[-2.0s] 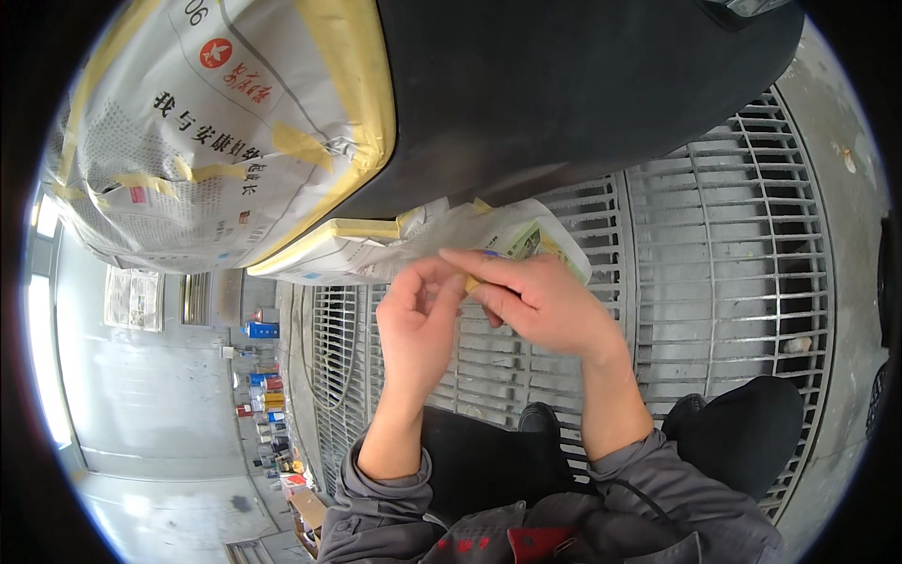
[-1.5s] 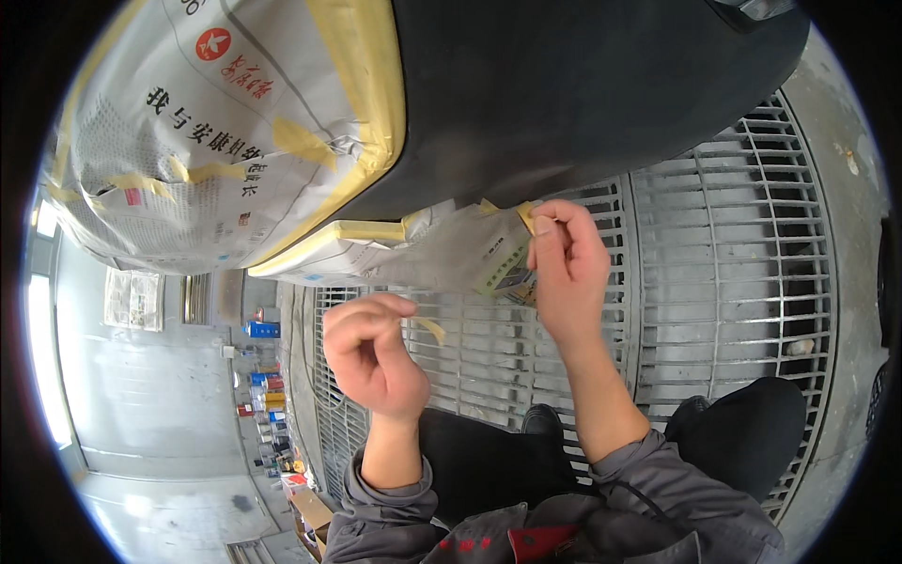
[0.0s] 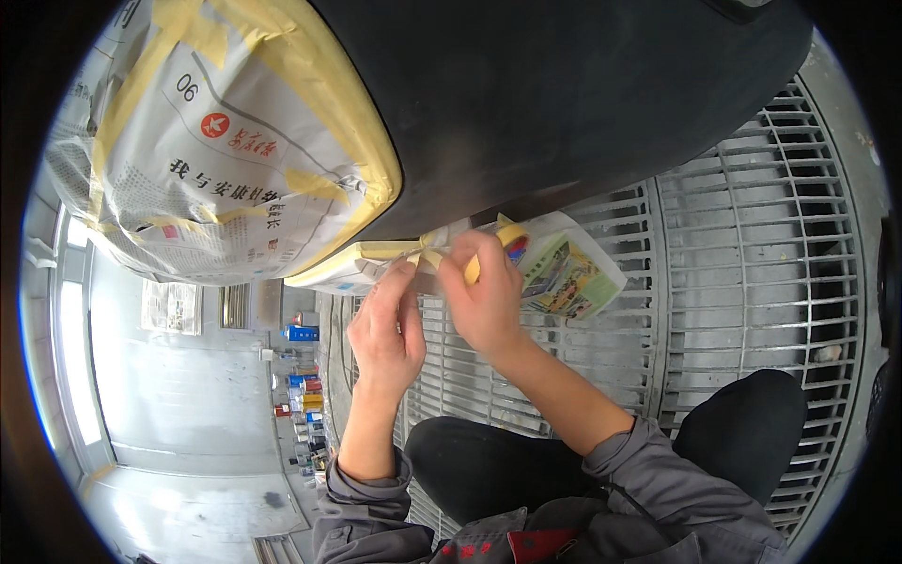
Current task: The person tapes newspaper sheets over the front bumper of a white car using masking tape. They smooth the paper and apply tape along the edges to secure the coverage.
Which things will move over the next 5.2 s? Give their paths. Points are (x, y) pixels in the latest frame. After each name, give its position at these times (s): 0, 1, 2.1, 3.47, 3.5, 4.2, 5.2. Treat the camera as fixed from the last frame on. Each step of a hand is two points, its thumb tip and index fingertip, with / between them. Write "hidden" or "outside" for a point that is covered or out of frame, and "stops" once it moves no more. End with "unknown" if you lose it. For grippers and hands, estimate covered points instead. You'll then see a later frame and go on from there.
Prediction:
yellow masking tape roll: (498, 248) (518, 234) (519, 254) (478, 300) (473, 300) (449, 335) (489, 301)
left hand: (407, 295)/(403, 265) (427, 305)/(421, 257) (412, 309)/(433, 253) (439, 340)/(434, 302) (435, 339)/(430, 299) (421, 329)/(424, 301) (453, 330)/(446, 321)
right hand: (440, 257)/(448, 249) (435, 249)/(443, 240) (446, 257)/(438, 236) (477, 375)/(474, 384) (474, 377)/(472, 386) (478, 405)/(470, 418) (496, 374)/(484, 374)

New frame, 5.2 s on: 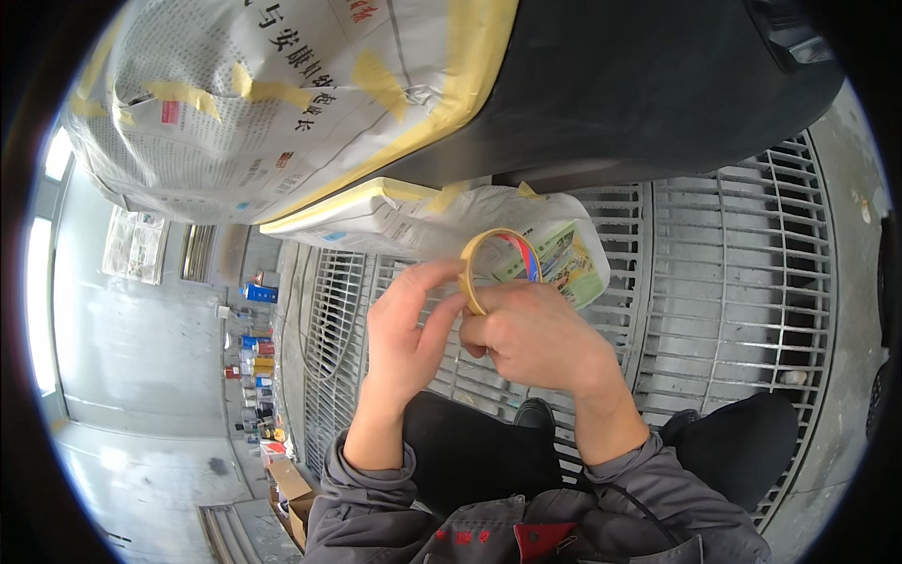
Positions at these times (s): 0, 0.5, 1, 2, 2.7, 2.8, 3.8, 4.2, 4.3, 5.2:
yellow masking tape roll: (498, 269) (504, 273) (458, 289) (442, 277) (467, 278) (470, 273) (454, 244) (449, 242) (448, 241) hidden
short yellow tape strip: hidden (468, 276) (412, 211) (397, 197) (400, 205) stops
short yellow tape strip: hidden hidden hidden hidden hidden (453, 263) (432, 206) stops
left hand: (456, 295)/(452, 284) (438, 283)/(437, 282) (391, 231)/(394, 228) (378, 205)/(366, 224) (441, 267)/(436, 261) (436, 263)/(430, 260) (415, 217)/(413, 218) (426, 214)/(420, 216) (428, 213)/(421, 215) (416, 213)/(415, 212)
right hand: (491, 349)/(479, 347) (502, 254)/(502, 249) (457, 273)/(432, 215) (446, 262)/(423, 197) (474, 288)/(463, 243) (476, 280)/(466, 244) (450, 202)/(452, 203) (442, 199)/(445, 206) (442, 199)/(443, 204) (451, 235)/(439, 193)

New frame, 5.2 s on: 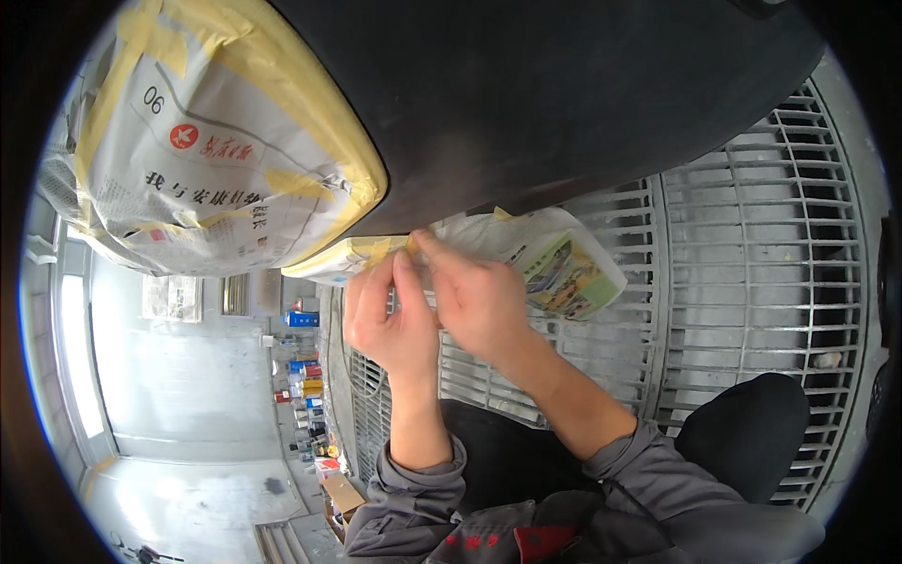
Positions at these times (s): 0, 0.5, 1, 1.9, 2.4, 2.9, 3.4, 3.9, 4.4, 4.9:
yellow masking tape roll: hidden hidden (441, 327) (450, 306) (463, 292) (446, 308) (442, 317) (439, 327) (417, 313) (556, 358)
short yellow tape strip: hidden hidden hidden (426, 303) (403, 256) (392, 250) (396, 247) (393, 243) hidden hidden
left hand: (399, 255)/(398, 254) (369, 286)/(371, 286) (390, 287)/(398, 287) (403, 301)/(399, 303) (389, 264)/(384, 267) (400, 245)/(376, 249) (375, 239)/(357, 262) (379, 307)/(395, 302) (387, 317)/(393, 325) (524, 342)/(526, 336)
right hand: (439, 268)/(421, 229) (418, 305)/(407, 241) (450, 273)/(438, 228) (444, 298)/(439, 286) (472, 267)/(456, 254) (445, 283)/(422, 248) (427, 314)/(411, 244) (440, 341)/(425, 281) (419, 382)/(375, 352) (530, 414)/(510, 402)

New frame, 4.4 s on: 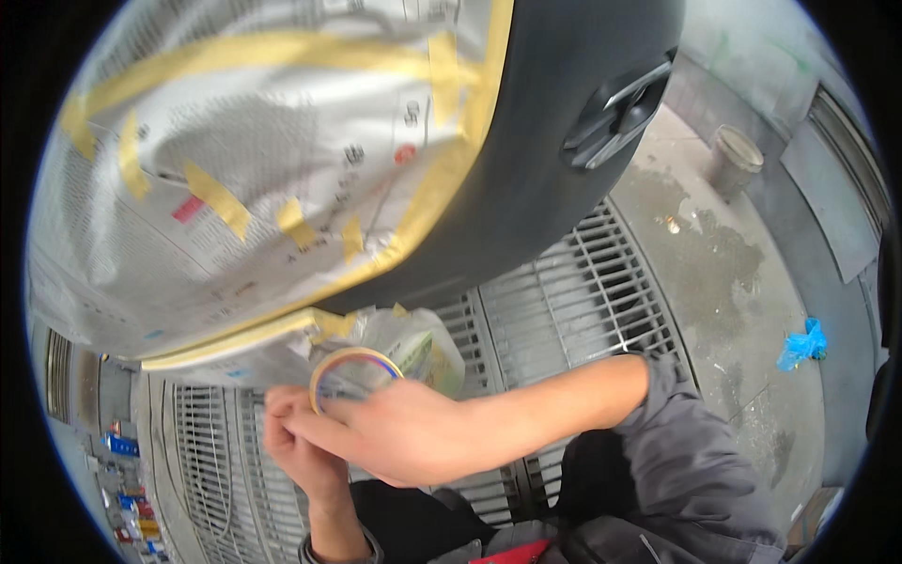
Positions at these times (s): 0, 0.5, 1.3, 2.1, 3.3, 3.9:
yellow masking tape roll: (357, 384) (459, 411) hidden hidden hidden hidden
left hand: (311, 399)/(318, 407) (427, 409)/(426, 404) (476, 485)/(468, 477) unknown
right hand: (364, 450)/(321, 425) (455, 461)/(436, 456) (504, 493)/(498, 500) unknown

